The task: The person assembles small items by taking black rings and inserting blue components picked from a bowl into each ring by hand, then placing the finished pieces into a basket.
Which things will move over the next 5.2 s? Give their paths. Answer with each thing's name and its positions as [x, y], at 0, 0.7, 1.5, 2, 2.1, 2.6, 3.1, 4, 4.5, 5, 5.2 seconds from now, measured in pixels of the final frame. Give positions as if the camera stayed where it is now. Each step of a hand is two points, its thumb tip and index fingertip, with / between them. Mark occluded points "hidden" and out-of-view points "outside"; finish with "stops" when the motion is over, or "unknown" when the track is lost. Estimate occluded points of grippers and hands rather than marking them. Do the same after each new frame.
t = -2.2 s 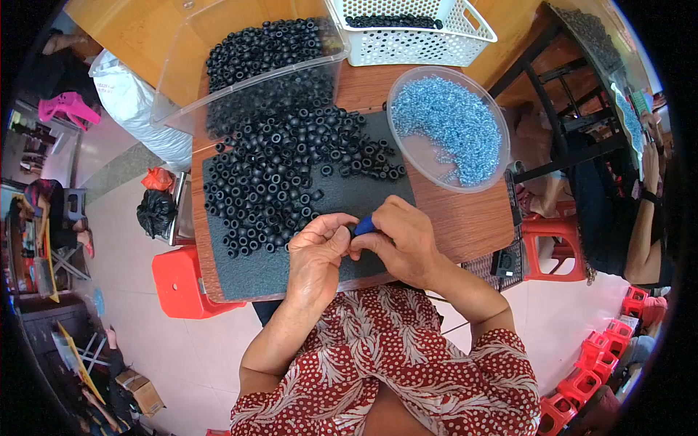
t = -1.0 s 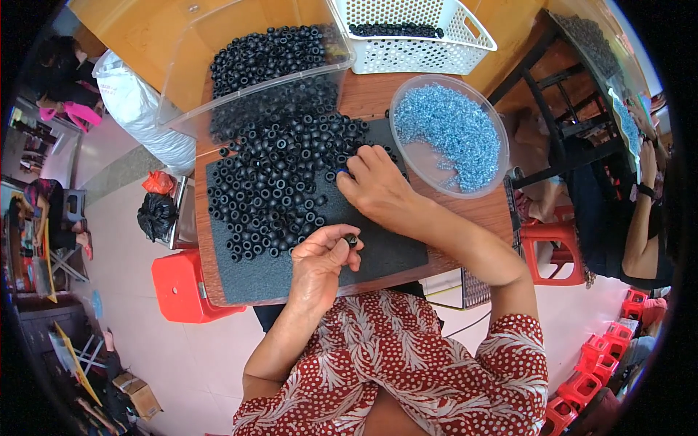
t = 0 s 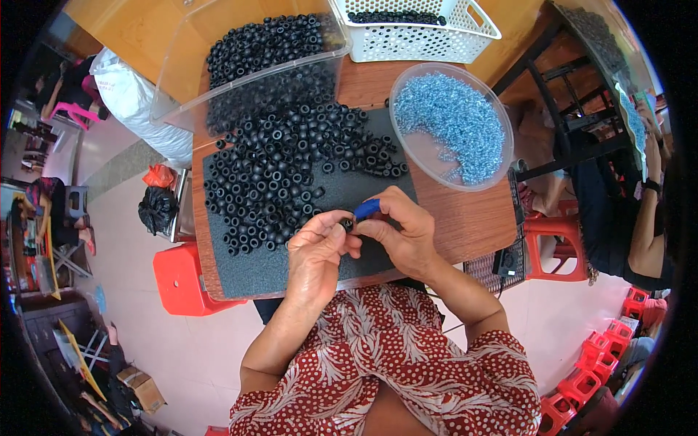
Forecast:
black plastic ring: [346, 225] [347, 226] [353, 229] [352, 229] [351, 229] [357, 231] [354, 231] [357, 228] stops
left hand: [339, 225]/[347, 215] [342, 227]/[347, 215] [354, 234]/[354, 216] [354, 235]/[354, 217] [353, 235]/[353, 218] [356, 234]/[359, 221] [353, 234]/[355, 219] [353, 226]/[358, 217] [353, 225]/[359, 219] [358, 225]/[365, 222] [358, 229]/[364, 226]
right hand: [362, 230]/[363, 219] [365, 229]/[367, 217] [370, 229]/[374, 222] [371, 233]/[374, 225] [372, 234]/[375, 224] [375, 230]/[378, 224] [374, 230]/[377, 224] [370, 224]/[372, 216] [366, 226]/[368, 216] [370, 226]/[372, 218] [372, 235]/[372, 224]

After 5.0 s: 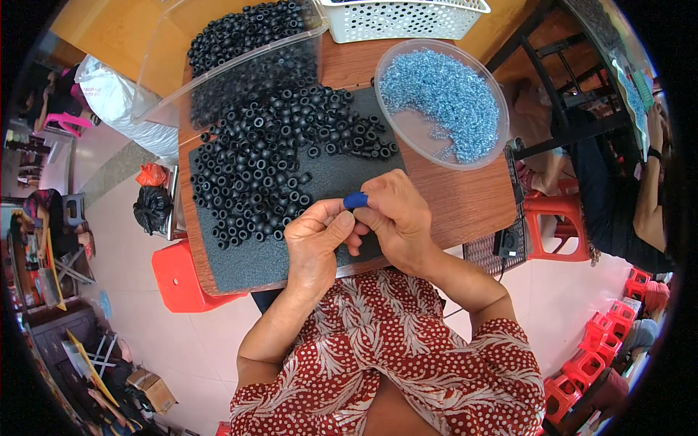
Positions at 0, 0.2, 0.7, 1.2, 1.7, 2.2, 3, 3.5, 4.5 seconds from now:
black plastic ring: [349, 216] [350, 216] [353, 217] [355, 220] [350, 223] [372, 114] outside hidden hidden
left hand: [347, 211]/[355, 207] [348, 214]/[354, 211] [343, 214]/[347, 211] [345, 214]/[356, 212] [346, 220]/[360, 219] [357, 208]/[370, 208] [310, 167]/[318, 149] [310, 160]/[313, 152] [360, 229]/[358, 216]
right hand: [361, 211]/[362, 203] [363, 220]/[362, 209] [351, 234]/[356, 205] [356, 232]/[357, 205] [357, 237]/[354, 206] [368, 230]/[370, 201] outside outside [433, 133]/[431, 126]

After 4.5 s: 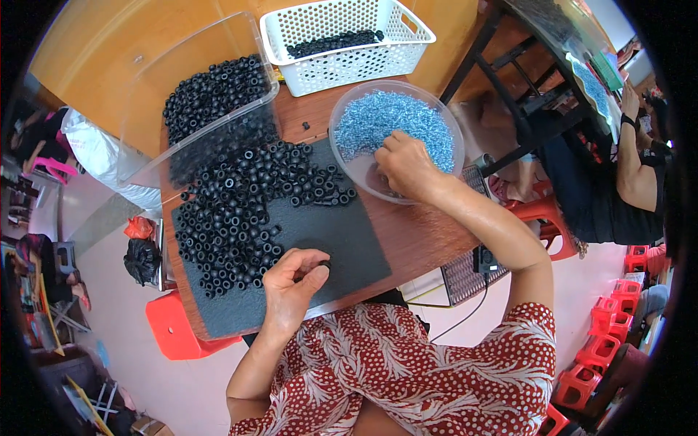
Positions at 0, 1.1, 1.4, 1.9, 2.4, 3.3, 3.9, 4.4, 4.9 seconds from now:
black plastic ring: [325, 264] [310, 242] [314, 243] [309, 237] [306, 246] [313, 266] [299, 256] [306, 259] [317, 262]
small blue spring: hidden hidden hidden [318, 237] [316, 240] [306, 249] [299, 255] hidden hidden
left hand: [327, 269]/[325, 258] [302, 240]/[312, 230] [307, 241]/[318, 232] [298, 235]/[310, 223] [296, 243]/[310, 235] [308, 266]/[317, 253] [288, 253]/[305, 244] [295, 257]/[314, 254] [306, 259]/[323, 254]
right hand: [390, 170]/[387, 164] [381, 164]/[391, 158] [382, 168]/[389, 163] [332, 241]/[338, 230] [328, 242]/[331, 232] [318, 263]/[324, 254] [306, 248]/[315, 246] [312, 147]/[320, 143] [304, 125]/[308, 121]

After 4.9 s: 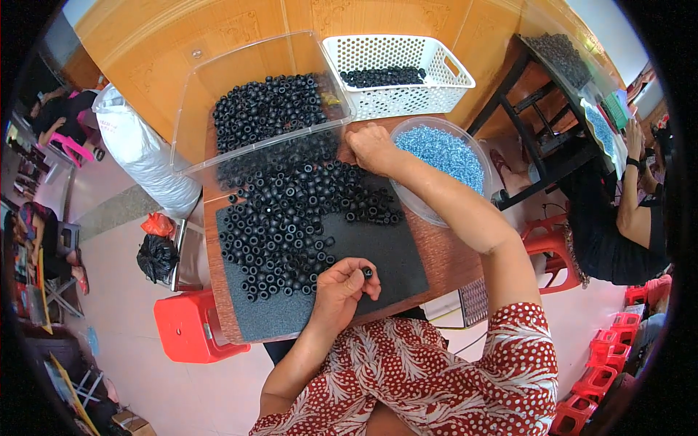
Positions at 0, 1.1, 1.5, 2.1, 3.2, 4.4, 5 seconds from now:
black plastic ring: [366, 272] [359, 264] [358, 268] [353, 265] [353, 266] [366, 269] [361, 272]
left hand: [358, 269]/[371, 266] [354, 265]/[362, 256] [354, 268]/[359, 257] [351, 265]/[355, 257] [348, 265]/[354, 256] [351, 263]/[359, 259] [355, 268]/[366, 266]
right hand: [354, 149]/[357, 146] [378, 259]/[377, 256] [371, 262]/[376, 262] [367, 265]/[370, 257] [366, 261]/[366, 251] [361, 279]/[367, 256] [363, 282]/[366, 261]

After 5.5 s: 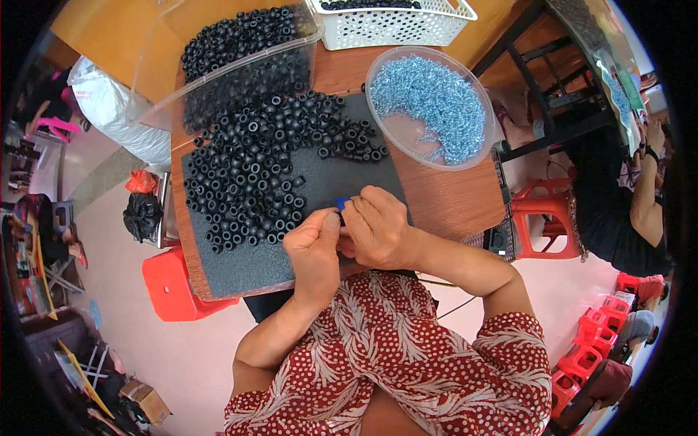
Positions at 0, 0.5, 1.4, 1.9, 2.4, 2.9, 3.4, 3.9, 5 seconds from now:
black plastic ring: [340, 219] [343, 200] [335, 216] [368, 105] [395, 13] hidden hidden hidden hidden
black plastic ring: [363, 87] [363, 87] [363, 87] [363, 87] [363, 87] [363, 87] [355, 122] [346, 163] [324, 203]
left hand: [333, 214]/[347, 214] [334, 202]/[346, 193] [323, 213]/[342, 216] [340, 223]/[356, 235] [341, 216]/[355, 215] [353, 220]/[362, 217] [351, 217]/[358, 214] [340, 202]/[335, 184] [320, 205]/[313, 190]
right hand: [348, 233]/[346, 205] [345, 211]/[347, 185] [339, 227]/[349, 214] [361, 244]/[364, 229] [376, 18]/[402, 28] [373, 54]/[379, 45] [360, 83]/[360, 80] [353, 166]/[353, 156] [337, 212]/[340, 193]

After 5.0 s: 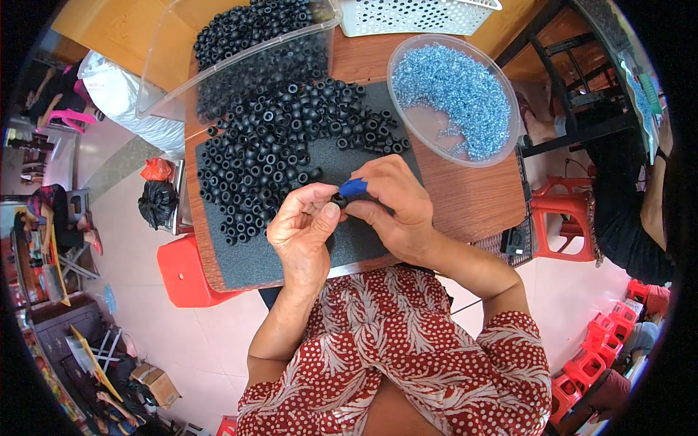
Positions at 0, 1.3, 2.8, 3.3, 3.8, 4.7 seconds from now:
black plastic ring: [338, 201] [356, 203] [359, 217] [353, 216] [349, 215] [344, 207]
left hand: [335, 202]/[328, 186] [352, 204]/[357, 194] [356, 219]/[363, 208] [351, 216]/[358, 207] [347, 215]/[356, 205] [342, 207]/[348, 198]
right hand: [352, 209]/[356, 190] [443, 135]/[435, 129] [368, 204]/[383, 208] [374, 166]/[373, 160] [370, 162]/[375, 158] [370, 205]/[371, 190]

